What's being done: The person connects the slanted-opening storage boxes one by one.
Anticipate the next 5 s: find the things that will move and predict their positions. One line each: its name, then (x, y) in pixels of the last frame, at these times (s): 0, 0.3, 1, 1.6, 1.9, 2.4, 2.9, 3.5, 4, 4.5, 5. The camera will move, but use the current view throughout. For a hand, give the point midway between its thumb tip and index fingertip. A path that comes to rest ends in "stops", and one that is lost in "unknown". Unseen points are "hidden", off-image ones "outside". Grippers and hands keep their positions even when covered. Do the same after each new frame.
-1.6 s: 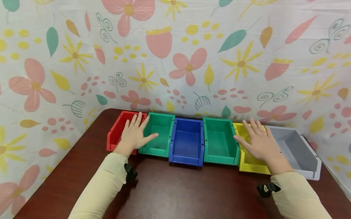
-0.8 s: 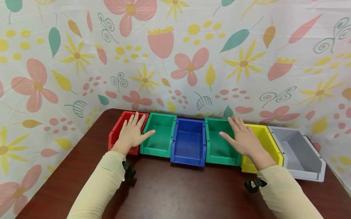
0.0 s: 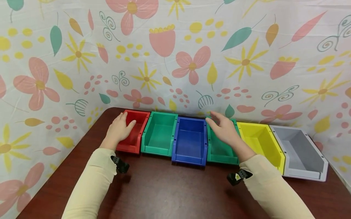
red storage bin: (133, 131) (133, 131) (128, 130) (122, 129) (122, 130) (116, 129) (113, 131) stops
green storage bin: (160, 134) (160, 134) (160, 134) (155, 132) (155, 133) (156, 131) (158, 128) (157, 127) (157, 127) (155, 125) (156, 123)
left hand: (136, 117) (129, 118) (125, 120) (120, 120) stops
right hand: (214, 115) (203, 115) (184, 116) (177, 115) (172, 123) (175, 123) (176, 117) (176, 116) (176, 117) (174, 116) (174, 111)

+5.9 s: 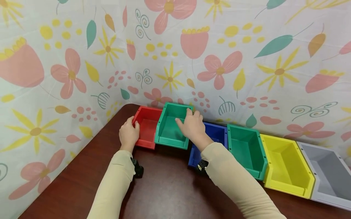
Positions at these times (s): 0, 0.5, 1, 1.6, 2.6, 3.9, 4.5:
red storage bin: (147, 127) (149, 128) (149, 129) (151, 129) (153, 129) (155, 130) (154, 124)
green storage bin: (174, 125) (175, 128) hidden hidden (175, 136) stops
left hand: (140, 119) (143, 119) (143, 120) (143, 120) (143, 120) (143, 121) (157, 118)
right hand: (188, 113) (173, 115) unknown

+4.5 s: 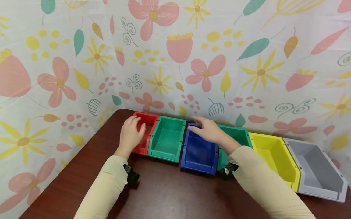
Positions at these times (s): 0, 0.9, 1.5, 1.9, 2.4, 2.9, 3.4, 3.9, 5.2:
blue storage bin: (200, 149) (200, 149) (188, 138) (189, 139) (188, 138) (185, 135) (184, 133) (181, 133) (180, 136)
left hand: (148, 121) (160, 123) (157, 123) stops
right hand: (196, 122) (223, 132) (214, 130) (209, 131) (211, 130) (215, 127) stops

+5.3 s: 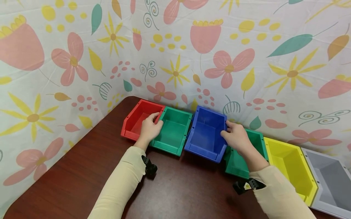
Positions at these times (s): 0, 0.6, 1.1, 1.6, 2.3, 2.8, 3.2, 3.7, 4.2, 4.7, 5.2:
green storage bin: (172, 131) (173, 131) (175, 132) (175, 132) (176, 132) (177, 133) (178, 133) (180, 134) (182, 129) stops
blue storage bin: (207, 134) (205, 135) (206, 137) hidden hidden (203, 141) stops
left hand: (166, 116) (166, 116) (167, 117) (166, 117) (166, 117) (167, 118) (167, 117) (167, 118) (172, 119) (199, 133) (197, 133)
right hand: (231, 125) (226, 125) (197, 118) unknown

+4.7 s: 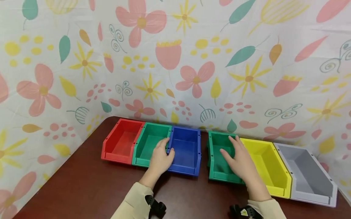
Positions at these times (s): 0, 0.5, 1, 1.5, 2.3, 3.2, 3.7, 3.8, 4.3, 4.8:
green storage bin: (225, 157) (225, 157) (225, 155) (225, 155) (224, 155) (215, 149) (214, 150) (214, 149) (215, 146) (216, 145)
right hand: (231, 143) (242, 143) (240, 146) (234, 145) (240, 143) (238, 140) (237, 145) (237, 144) (239, 142) (239, 140)

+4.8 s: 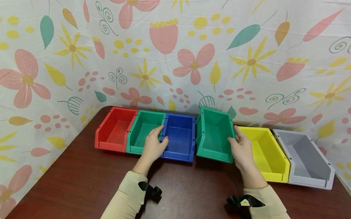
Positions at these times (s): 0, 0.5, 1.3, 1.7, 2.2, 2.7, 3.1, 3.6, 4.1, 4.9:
green storage bin: (216, 134) (217, 135) (219, 136) (219, 137) (218, 137) (218, 137) (218, 138) (217, 142) (216, 142) (210, 142)
right hand: (239, 129) (241, 129) (240, 127) (239, 125) (213, 125) (206, 127) (205, 130) (204, 133) (204, 135) (258, 130)

